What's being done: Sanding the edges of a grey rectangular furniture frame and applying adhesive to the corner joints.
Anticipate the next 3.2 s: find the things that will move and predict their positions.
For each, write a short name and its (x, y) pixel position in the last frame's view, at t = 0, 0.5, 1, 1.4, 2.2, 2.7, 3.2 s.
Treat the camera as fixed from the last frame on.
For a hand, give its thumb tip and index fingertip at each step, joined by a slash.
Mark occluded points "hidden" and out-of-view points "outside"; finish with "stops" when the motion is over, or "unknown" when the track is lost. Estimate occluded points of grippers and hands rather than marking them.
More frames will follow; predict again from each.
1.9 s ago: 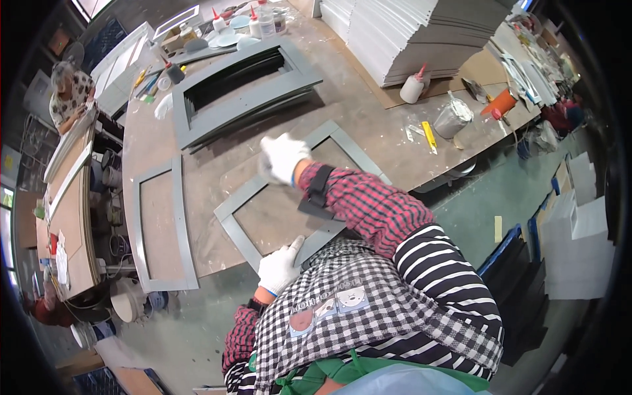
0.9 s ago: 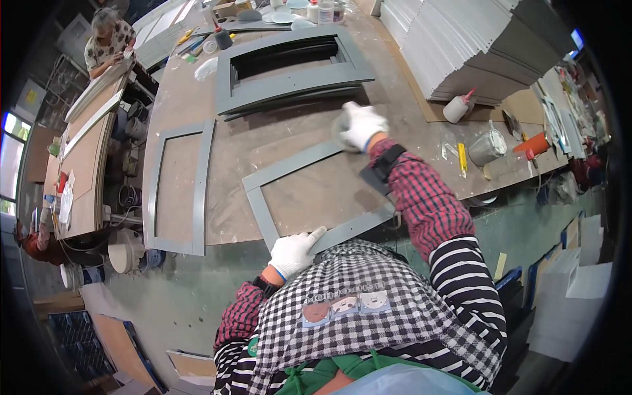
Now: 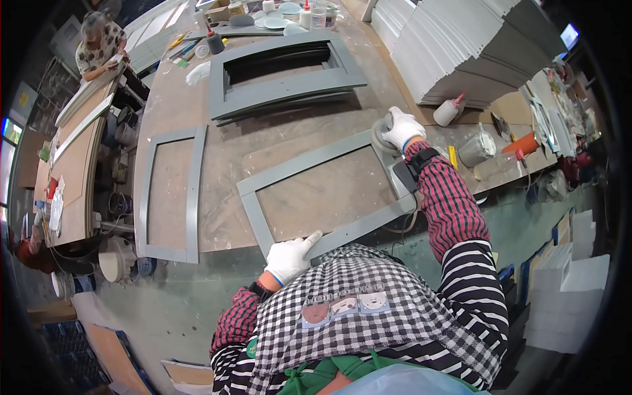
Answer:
round grey orbital sander: (386, 132) (383, 131) (405, 182) (439, 216) (456, 207) (433, 200) (376, 208)
grey rectangular furniture frame: (324, 195) (322, 196) (323, 198) (328, 195) (335, 195) (316, 201) (315, 208)
left hand: (307, 259)/(317, 232) (307, 258)/(317, 232) (307, 258)/(316, 231) (287, 251)/(293, 229) (275, 241)/(275, 233) (238, 221)/(246, 222) (268, 251)/(273, 254)
right hand: (386, 133)/(393, 115) (383, 132)/(391, 114) (408, 191)/(417, 162) (438, 224)/(462, 192) (455, 215)/(486, 188) (435, 211)/(462, 178) (386, 218)/(382, 192)

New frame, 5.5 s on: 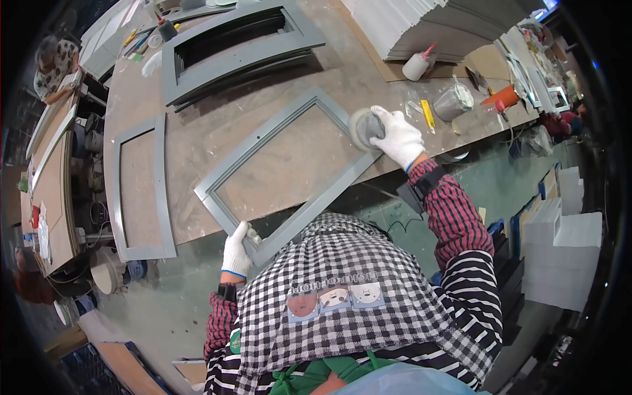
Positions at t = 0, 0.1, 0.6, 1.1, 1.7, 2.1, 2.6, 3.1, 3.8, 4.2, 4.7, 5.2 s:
round grey orbital sander: (367, 129) (366, 140) (369, 166) (323, 96) (197, 198) (299, 107) (359, 119) (260, 130) (239, 223) (280, 217) (287, 215) (270, 224)
grey rectangular furniture frame: (289, 170) (289, 171) (290, 173) (287, 182) (290, 172) (286, 182) (290, 176) (290, 173) (286, 160) (284, 158) (282, 158) (289, 159)
left hand: (243, 220)/(247, 225) (244, 220)/(248, 225) (242, 221)/(247, 225) (248, 221)/(253, 224) (247, 221)/(251, 221) (252, 220)/(254, 223) (250, 221)/(253, 224) (273, 236)/(275, 228) (230, 235)/(259, 206) (225, 234)/(260, 204) (225, 233)/(259, 203) (216, 235)/(254, 214)
right hand: (374, 141)/(374, 111) (373, 152)/(371, 121) (377, 179)/(371, 148) (321, 99)/(324, 68) (205, 197)/(187, 178) (299, 108)/(299, 80) (362, 125)/(366, 94) (261, 133)/(254, 101) (255, 222)/(230, 214) (300, 218)/(273, 218) (305, 217)/(280, 209) (279, 229)/(261, 224)

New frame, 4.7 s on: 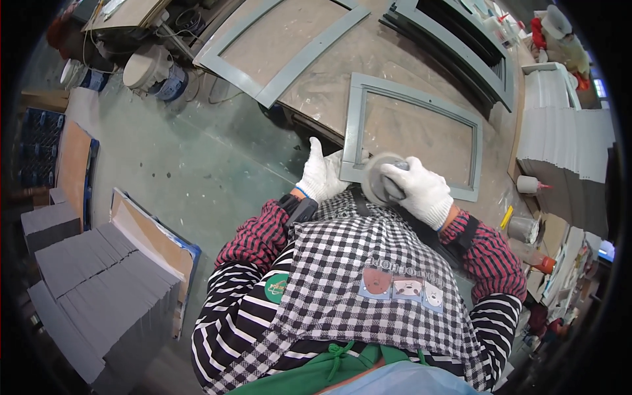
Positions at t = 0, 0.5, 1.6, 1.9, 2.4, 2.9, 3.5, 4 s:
round grey orbital sander: (386, 179) (370, 171) (344, 124) (372, 87) (473, 140) (473, 207) (497, 217) (468, 200)
grey rectangular furniture frame: (415, 138) (410, 143) (410, 146) (405, 148) (403, 144) (399, 143) (450, 120) (265, 41)
left hand: (309, 137)/(359, 146) (301, 131)/(340, 148) (312, 143)/(354, 149) (350, 158)/(349, 157) (346, 165)/(344, 156) (315, 148)/(311, 139) (362, 119)/(369, 105) (199, 79)/(211, 81)
right hand: (397, 194)/(386, 169) (373, 182)/(363, 163) (352, 136)/(345, 108) (375, 88)/(381, 68) (474, 136)/(491, 124) (471, 215)/(499, 200) (493, 223)/(519, 224) (468, 208)/(494, 193)

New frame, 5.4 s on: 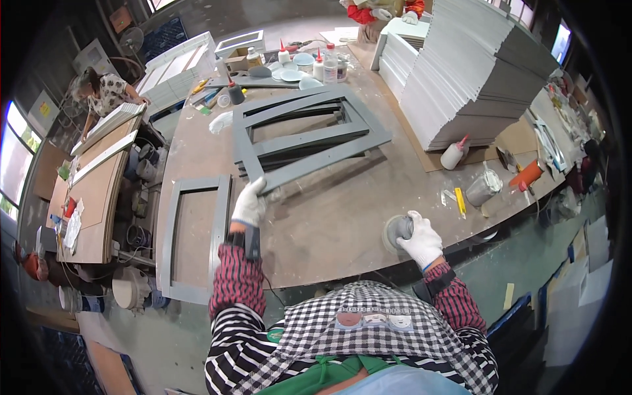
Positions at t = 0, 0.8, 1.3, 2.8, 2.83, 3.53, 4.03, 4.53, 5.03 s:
round grey orbital sander: (400, 232) (383, 245) (402, 227) (404, 214) (403, 212) (291, 209) (285, 216) (263, 221) (262, 218)
grey rectangular furniture frame: (304, 128) (340, 235) (336, 235) stops
left hand: (261, 176)/(265, 174) (308, 287)/(311, 284) (305, 283)/(307, 282) (301, 286)/(303, 287) (301, 287)/(303, 287) (313, 286)/(315, 286) stops
right hand: (400, 241)/(412, 214) (387, 255)/(385, 229) (406, 235)/(407, 207) (407, 222)/(411, 195) (404, 218)/(408, 191) (295, 212)/(287, 186) (288, 219)/(275, 197) (270, 224)/(256, 202) (266, 222)/(253, 198)

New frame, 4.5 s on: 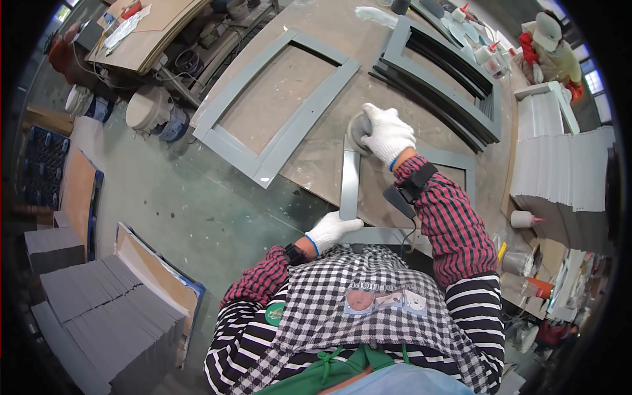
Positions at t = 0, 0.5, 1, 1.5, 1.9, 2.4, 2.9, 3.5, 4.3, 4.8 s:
round grey orbital sander: (362, 131) (363, 127) (375, 138) (472, 181) (466, 232) (424, 242) (473, 250) (475, 210) (475, 232) (447, 240)
grey rectangular furniture frame: (408, 192) (407, 192) (398, 195) (400, 204) (404, 205) (415, 204) (414, 201) (411, 201) (415, 202) (402, 188)
left hand: (361, 223)/(359, 224) (359, 222)/(358, 225) (345, 220)/(341, 220) (342, 220)/(338, 219) (345, 218)/(341, 217) (360, 215)/(358, 218) (358, 210)/(357, 216) (355, 210)/(353, 215) (355, 209)/(353, 215) (344, 195)/(344, 206)
right hand: (367, 138)/(369, 109) (364, 134)/(367, 103) (381, 141)/(385, 123) (472, 182)/(486, 168) (466, 239)/(484, 223) (419, 257)/(435, 233) (469, 256)/(488, 242) (474, 219)/(489, 201) (473, 240)/(489, 224) (441, 252)/(456, 229)

